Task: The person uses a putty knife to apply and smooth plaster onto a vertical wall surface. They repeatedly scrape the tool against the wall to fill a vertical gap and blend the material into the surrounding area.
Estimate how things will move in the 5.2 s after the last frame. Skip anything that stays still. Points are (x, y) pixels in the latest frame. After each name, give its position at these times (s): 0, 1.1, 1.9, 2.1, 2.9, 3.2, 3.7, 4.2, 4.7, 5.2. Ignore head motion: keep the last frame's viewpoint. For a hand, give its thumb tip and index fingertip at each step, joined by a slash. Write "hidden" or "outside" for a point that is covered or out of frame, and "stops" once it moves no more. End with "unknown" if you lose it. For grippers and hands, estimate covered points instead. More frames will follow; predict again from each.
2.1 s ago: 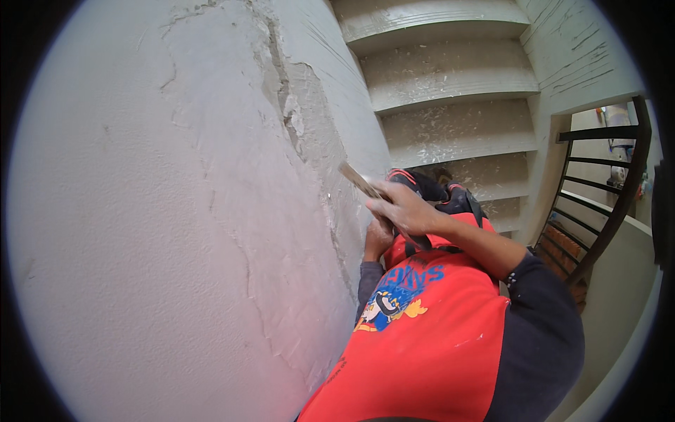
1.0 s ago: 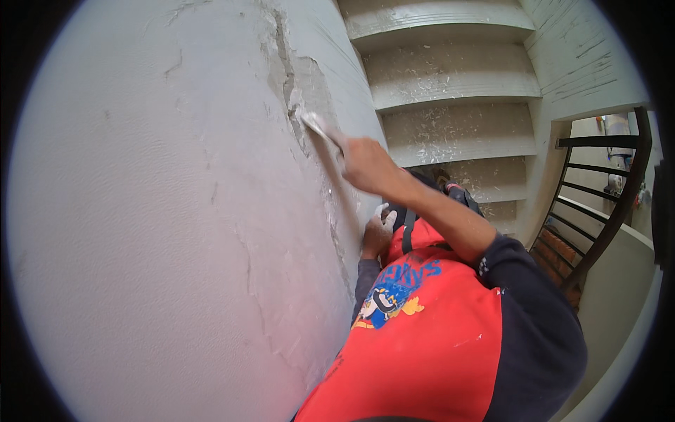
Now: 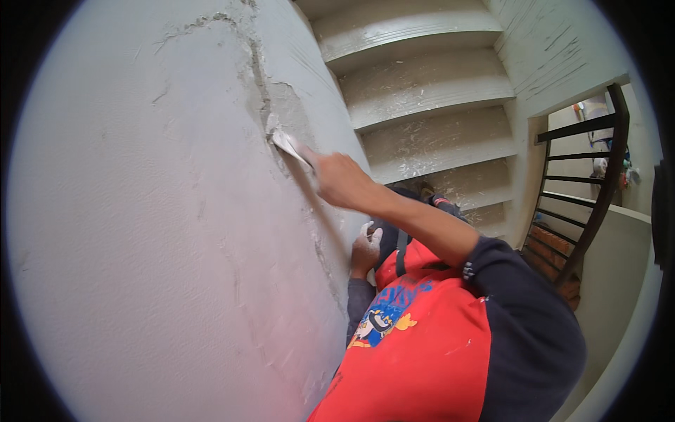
metal putty knife with dark handle: (302, 156) (399, 171) (445, 132) (423, 99) (264, 57) (259, 45) (263, 45) (260, 47) (254, 42) (292, 63)
left hand: (378, 227)/(372, 221) (377, 222)/(365, 214) (384, 167)/(371, 163) (361, 126)/(349, 129) (313, 126)/(306, 130) (328, 120)/(327, 117) (322, 131)/(322, 127) (323, 119)/(322, 121) (322, 123)/(318, 127) (323, 137)/(317, 137)
right hand: (316, 166)/(295, 134) (406, 182)/(400, 170) (447, 143)/(439, 123) (429, 112)/(419, 94) (275, 69)/(261, 53) (266, 60)/(256, 35) (266, 54)/(259, 41) (267, 58)/(258, 40) (253, 49)/(253, 35) (298, 75)/(292, 58)

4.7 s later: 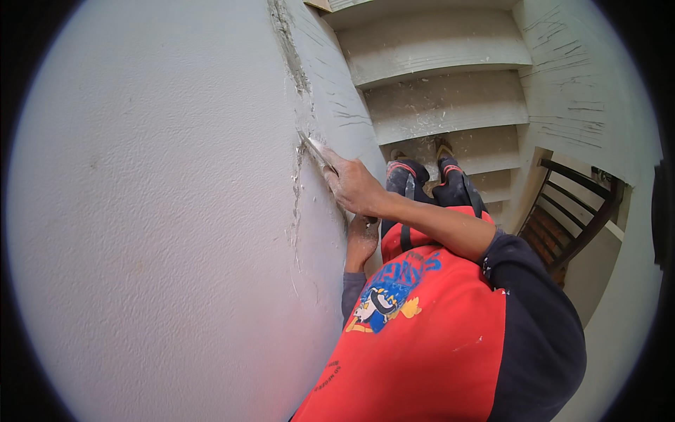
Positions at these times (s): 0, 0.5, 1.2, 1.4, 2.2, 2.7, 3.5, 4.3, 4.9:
metal putty knife with dark handle: (324, 159) (369, 207) (314, 152) (309, 167) (328, 150) (296, 128) hidden hidden (411, 55)
left hand: (377, 215)/(371, 208) (376, 221)/(369, 214) (367, 223)/(358, 206) (370, 212)/(360, 201) (378, 207)/(372, 204) (348, 191)/(339, 184) (347, 178)/(343, 172) (347, 173)/(342, 166) (346, 189)/(341, 182)
right hand: (327, 173)/(319, 144) (379, 232)/(365, 193) (333, 183)/(315, 153) (330, 196)/(320, 172) (342, 171)/(329, 146) (307, 157)/(302, 140) unknown

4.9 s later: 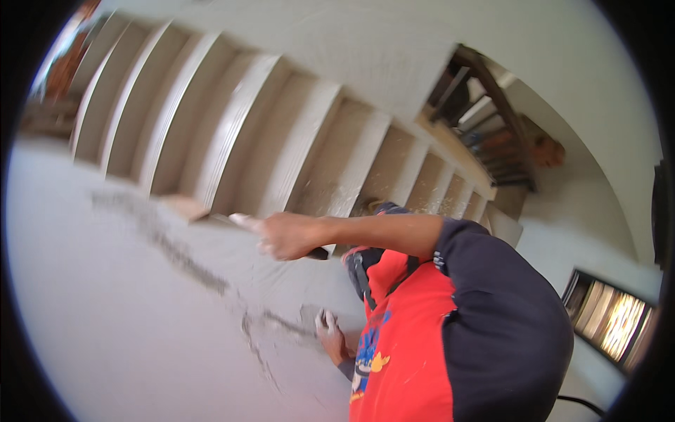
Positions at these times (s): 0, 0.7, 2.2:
metal putty knife with dark handle: (248, 223) (284, 323) (281, 323)
left hand: (328, 312)/(324, 310) (353, 307)/(349, 306) (352, 304)/(341, 301)
right hand: (272, 248)/(246, 213) (303, 326)/(274, 317) (308, 322)/(275, 312)

